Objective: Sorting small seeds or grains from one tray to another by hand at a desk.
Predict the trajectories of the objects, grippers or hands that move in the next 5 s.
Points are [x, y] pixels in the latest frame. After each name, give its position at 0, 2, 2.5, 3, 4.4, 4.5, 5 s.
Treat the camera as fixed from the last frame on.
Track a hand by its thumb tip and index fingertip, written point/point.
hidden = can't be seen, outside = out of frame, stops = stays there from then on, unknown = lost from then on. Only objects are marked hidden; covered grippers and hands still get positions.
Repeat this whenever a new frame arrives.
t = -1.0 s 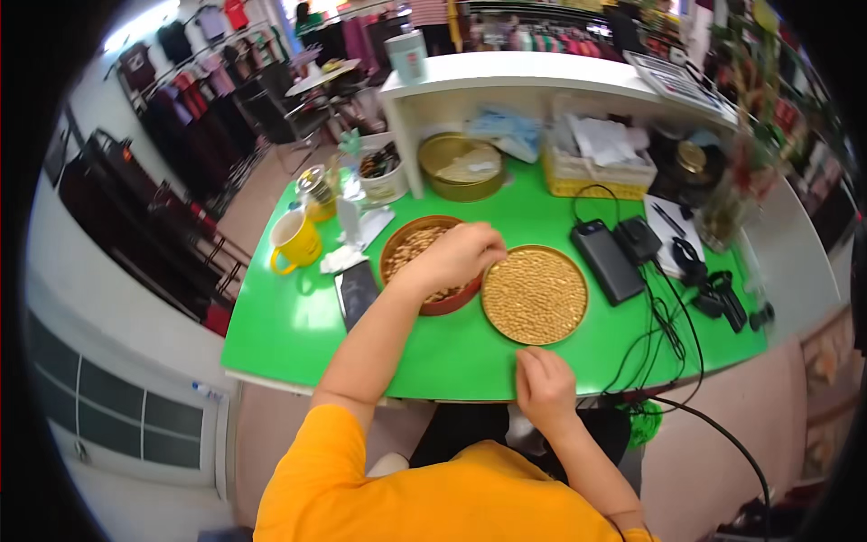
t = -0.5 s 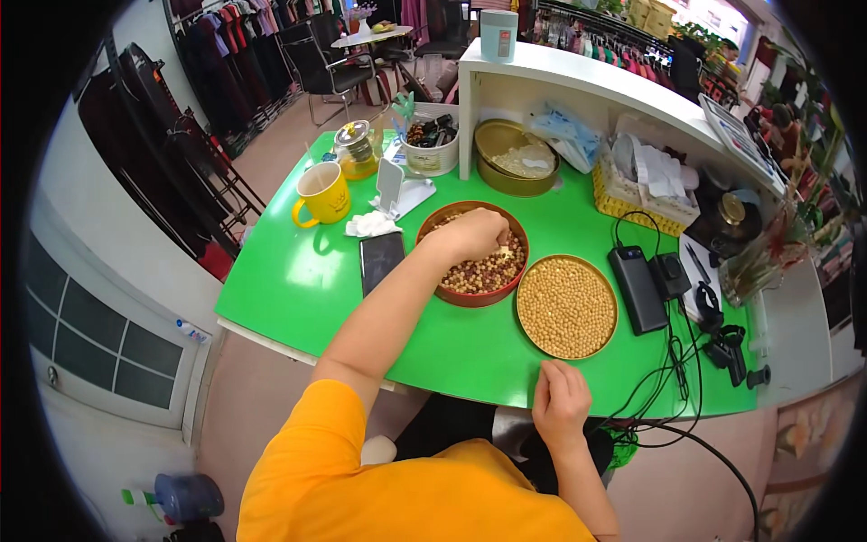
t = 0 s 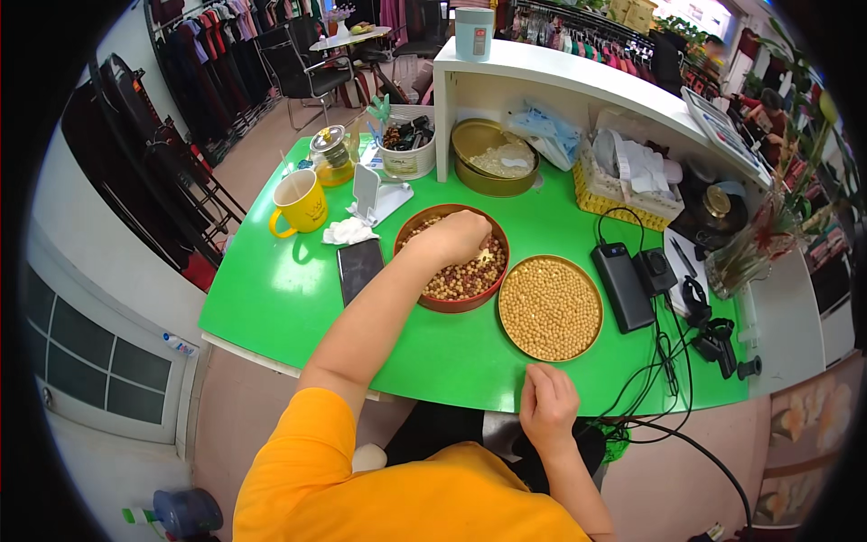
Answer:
left hand: [476, 254]/[475, 247] [428, 233]/[438, 230] [450, 248]/[453, 240] [452, 242]/[450, 238] [498, 254]/[498, 248] [497, 245]/[497, 243] [522, 240]/[520, 243]
right hand: [531, 378]/[533, 367] [547, 376]/[551, 361] [547, 375]/[549, 365] [545, 379]/[547, 369] stops

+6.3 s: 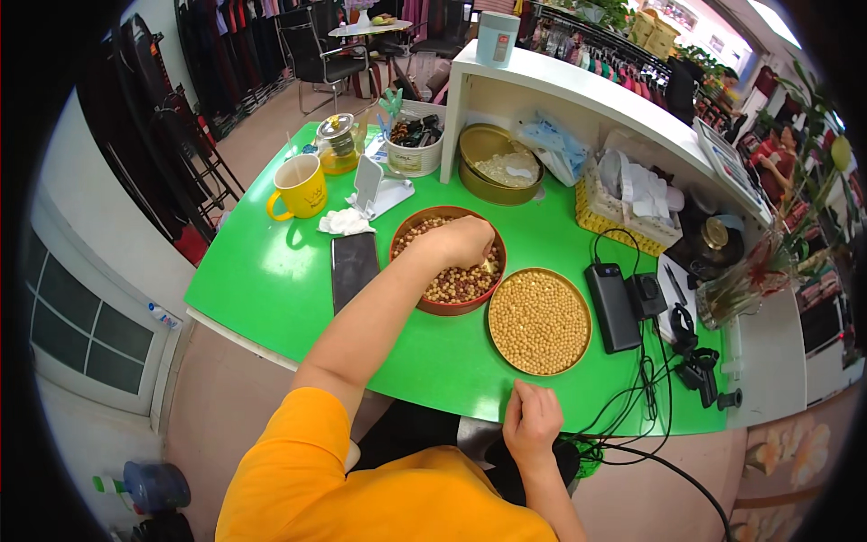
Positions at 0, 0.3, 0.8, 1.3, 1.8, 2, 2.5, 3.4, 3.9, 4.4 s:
round red tin of mixed beans: [448, 260] [448, 260] [448, 260] [448, 260] [448, 260] [448, 260] [424, 253] [508, 270] [526, 305] [522, 306]
left hand: [478, 261]/[480, 256] [478, 262]/[480, 256] [475, 257]/[479, 249] [521, 263]/[515, 255] [467, 293]/[479, 256] [440, 272]/[444, 253] [393, 226]/[381, 218] [468, 266]/[475, 247] [503, 305]/[495, 281] [498, 306]/[491, 280]
right hand: [519, 391]/[520, 382] [515, 393]/[517, 383] [508, 390]/[513, 379] [498, 394]/[506, 382] [515, 393]/[517, 381] [514, 392]/[515, 382] [531, 373]/[538, 362] [615, 285]/[622, 266] [559, 289]/[559, 280] [550, 290]/[550, 285]

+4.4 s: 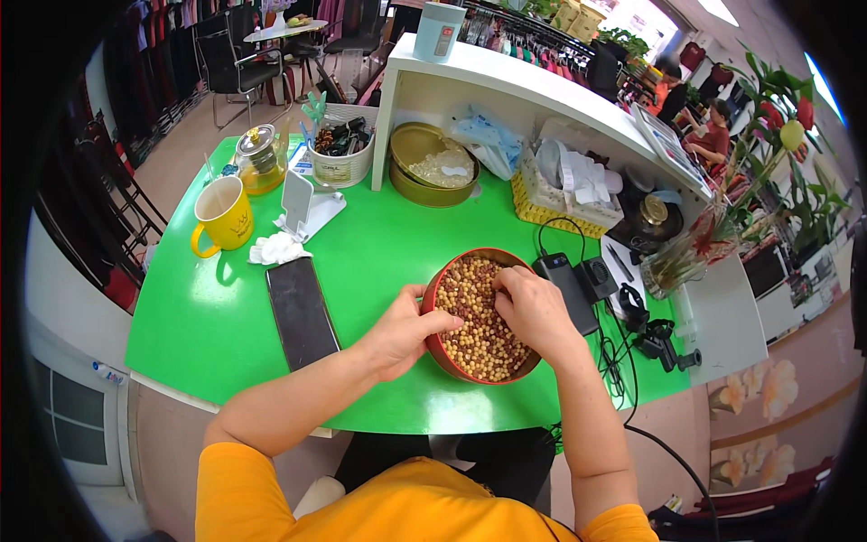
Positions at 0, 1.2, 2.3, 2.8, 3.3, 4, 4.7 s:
round red tin of mixed beans: [485, 316] [485, 314] [466, 296] [475, 302] [465, 308] [471, 310] [479, 314]
left hand: [459, 319]/[443, 289] [456, 314]/[445, 287] [434, 305]/[426, 271] [442, 311]/[435, 274] [428, 310]/[426, 277] [441, 310]/[433, 280] [442, 316]/[435, 283]
right hand: [505, 291]/[504, 286] [516, 271]/[499, 267] [525, 274]/[524, 263] [499, 279]/[497, 270] [491, 288]/[490, 283] [497, 288]/[494, 284] [497, 283]/[500, 282]

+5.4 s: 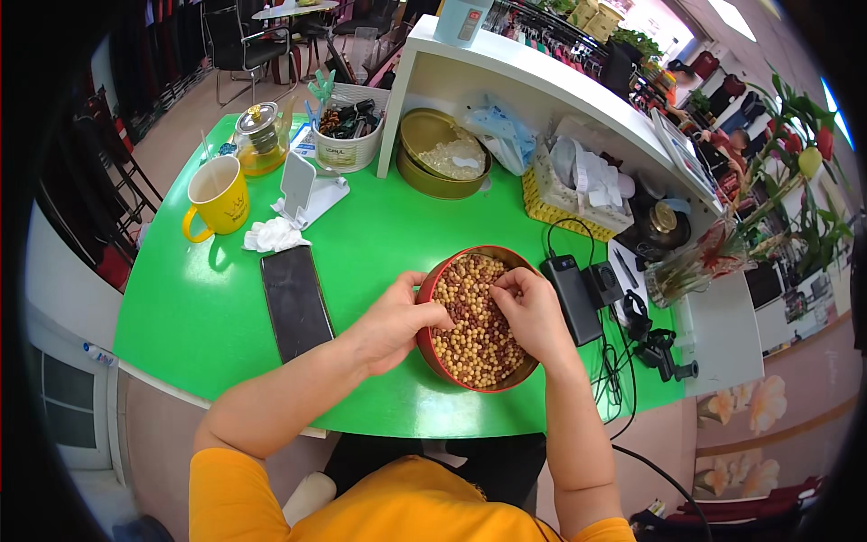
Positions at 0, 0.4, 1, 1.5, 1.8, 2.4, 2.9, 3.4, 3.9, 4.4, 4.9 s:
round red tin of mixed beans: [482, 320] [480, 315] [457, 281] [477, 303] [478, 306] [481, 314] [473, 305] stops
left hand: [450, 320]/[439, 281] [449, 317]/[440, 279] [418, 283]/[418, 251] [441, 305]/[433, 270] unknown
right hand: [494, 290]/[499, 290] [531, 272]/[518, 275] [608, 273]/[611, 264] [503, 305]/[502, 294] [493, 309]/[493, 301] [483, 321]/[485, 310] [554, 287]/[554, 281] [487, 323]/[486, 308] [483, 328]/[483, 318] [517, 307]/[518, 300] [484, 327]/[485, 320]

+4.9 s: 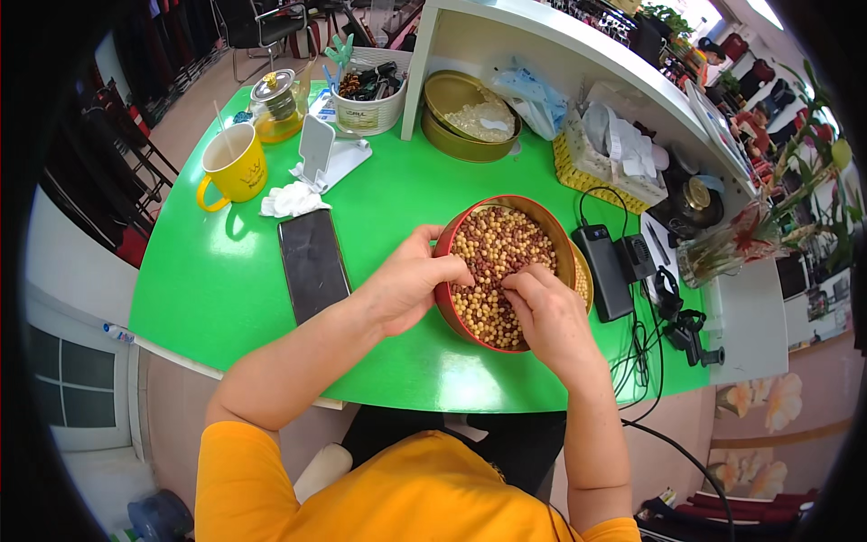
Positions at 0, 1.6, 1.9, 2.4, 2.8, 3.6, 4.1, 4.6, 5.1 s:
round red tin of mixed beans: [504, 274] [500, 270] [499, 268] [499, 264] [500, 268] [496, 269] [499, 270] [504, 268] [491, 243]
left hand: [469, 273]/[461, 233] [467, 267]/[456, 232] [467, 267]/[456, 232] [464, 263]/[454, 228] [467, 266]/[457, 229] [464, 268]/[455, 230] [469, 270]/[457, 231] [471, 269]/[459, 231] [452, 253]/[444, 216]
right hand: [513, 295]/[514, 288] [520, 296]/[518, 288] [519, 296]/[516, 287] [556, 285]/[556, 275] [498, 300]/[502, 287] [499, 296]/[501, 288] [504, 296]/[508, 291] [501, 296]/[504, 291] [580, 275]/[584, 269]

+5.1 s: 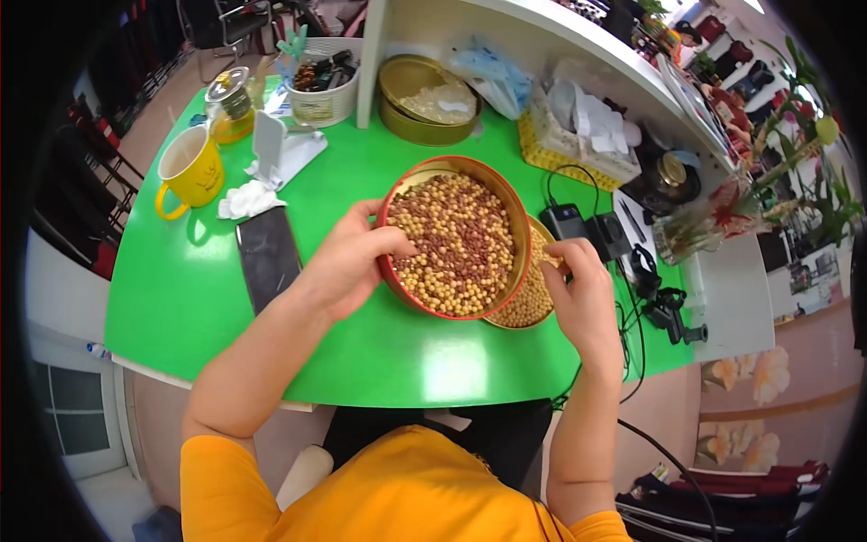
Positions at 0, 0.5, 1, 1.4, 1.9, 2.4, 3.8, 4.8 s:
round red tin of mixed beans: [454, 238] [464, 261] [467, 267] [463, 264] [460, 257] [462, 260] [458, 256] [451, 237]
left hand: [412, 252]/[405, 214] [428, 264]/[419, 224] [429, 270]/[419, 229] [427, 265]/[418, 227] [423, 259]/[413, 221] [424, 264]/[416, 222] [421, 259]/[411, 218] [402, 243]/[400, 204]
right hand: [548, 266]/[553, 261] [467, 317]/[468, 305] [459, 324]/[461, 314] [485, 291]/[486, 288] [484, 305]/[487, 288] [446, 319]/[443, 305] [453, 315]/[449, 300] [575, 246]/[562, 232]

